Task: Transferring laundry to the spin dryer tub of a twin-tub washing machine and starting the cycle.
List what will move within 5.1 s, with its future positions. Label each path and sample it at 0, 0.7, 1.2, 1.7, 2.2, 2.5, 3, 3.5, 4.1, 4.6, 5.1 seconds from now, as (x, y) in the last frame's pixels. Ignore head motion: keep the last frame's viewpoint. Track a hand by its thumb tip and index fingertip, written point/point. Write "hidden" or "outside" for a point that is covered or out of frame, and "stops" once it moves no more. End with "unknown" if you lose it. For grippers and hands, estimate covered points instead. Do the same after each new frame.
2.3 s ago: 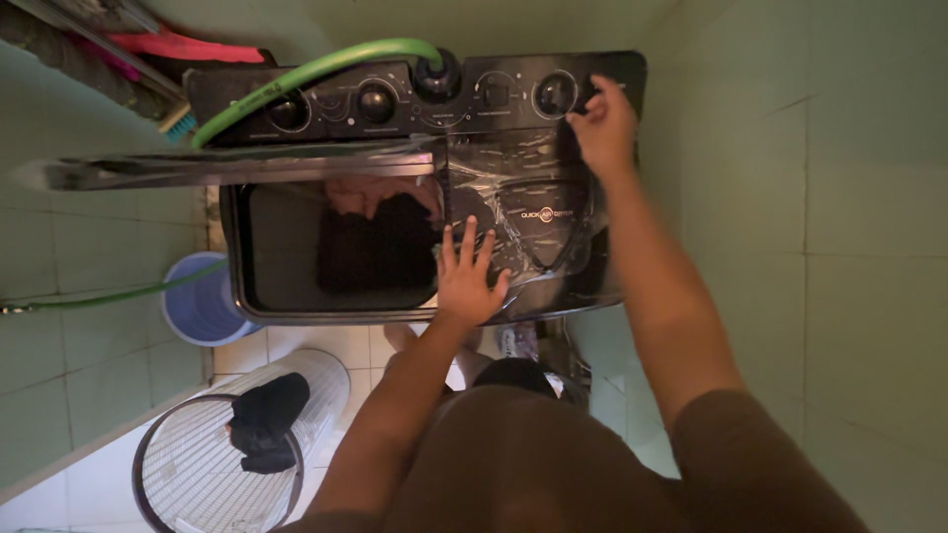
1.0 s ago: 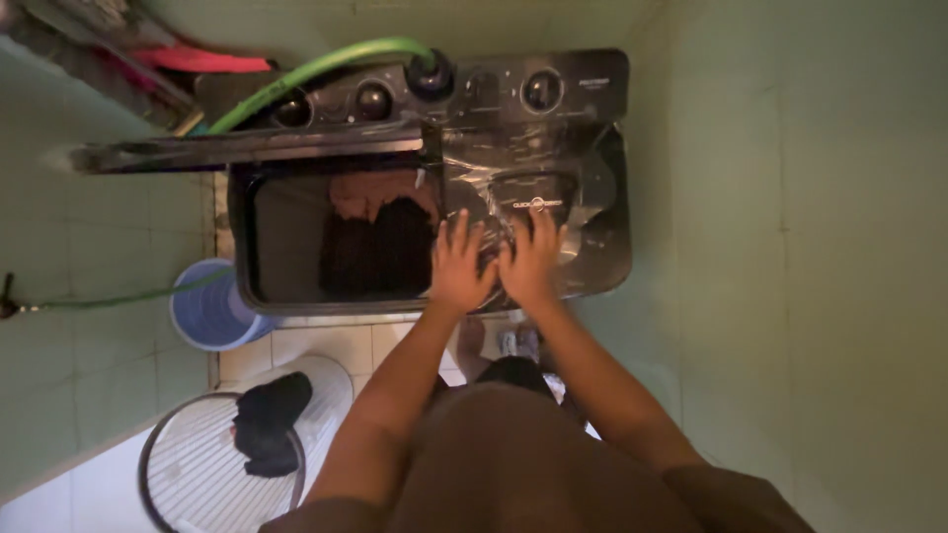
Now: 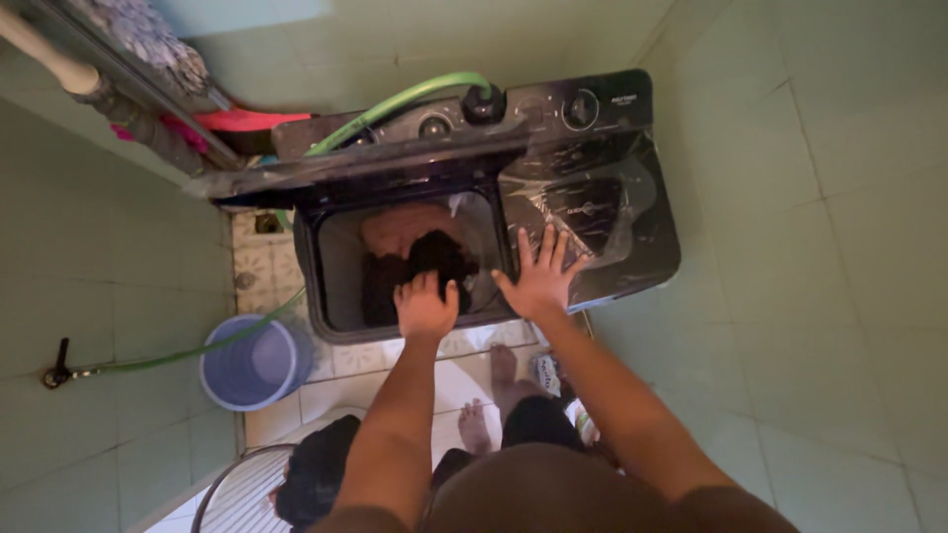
left hand: (451, 283)/(433, 272) (452, 286)/(436, 273) (454, 286)/(438, 274) (453, 287)/(439, 279) (453, 286)/(439, 281) (452, 287)/(439, 284) (452, 285)/(439, 281) (453, 286)/(439, 281) (453, 286)/(440, 284) (459, 289)/(445, 288) (457, 289)/(447, 289)
right hand: (497, 273)/(526, 228) (511, 279)/(528, 231) (513, 277)/(526, 229) (513, 278)/(526, 229) (514, 277)/(526, 230) (513, 277)/(526, 228) (513, 275)/(526, 228) (513, 275)/(526, 227) (514, 276)/(526, 228) stops

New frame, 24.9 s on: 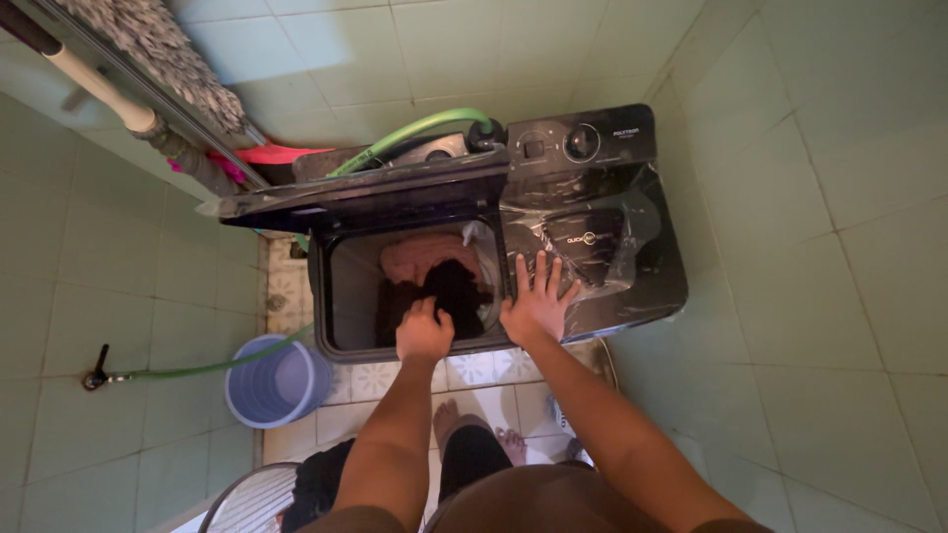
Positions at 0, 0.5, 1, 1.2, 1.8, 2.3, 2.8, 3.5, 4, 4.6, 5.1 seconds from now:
left hand: (442, 312)/(433, 299) (443, 312)/(432, 299) (444, 311)/(434, 298) (444, 310)/(435, 298) (445, 309)/(434, 297) (445, 309)/(435, 294) (445, 311)/(433, 297) (440, 319)/(429, 304) (390, 325)/(377, 318) (384, 329)/(371, 321) (381, 330)/(369, 324)
right hand: (509, 301)/(523, 253) (511, 300)/(523, 253) (510, 300)/(524, 253) (511, 300)/(524, 253) (512, 299)/(524, 253) (512, 300)/(525, 253) (508, 300)/(524, 254) (505, 296)/(527, 260) (490, 307)/(515, 274) (435, 323)/(448, 310) (433, 323)/(451, 320)

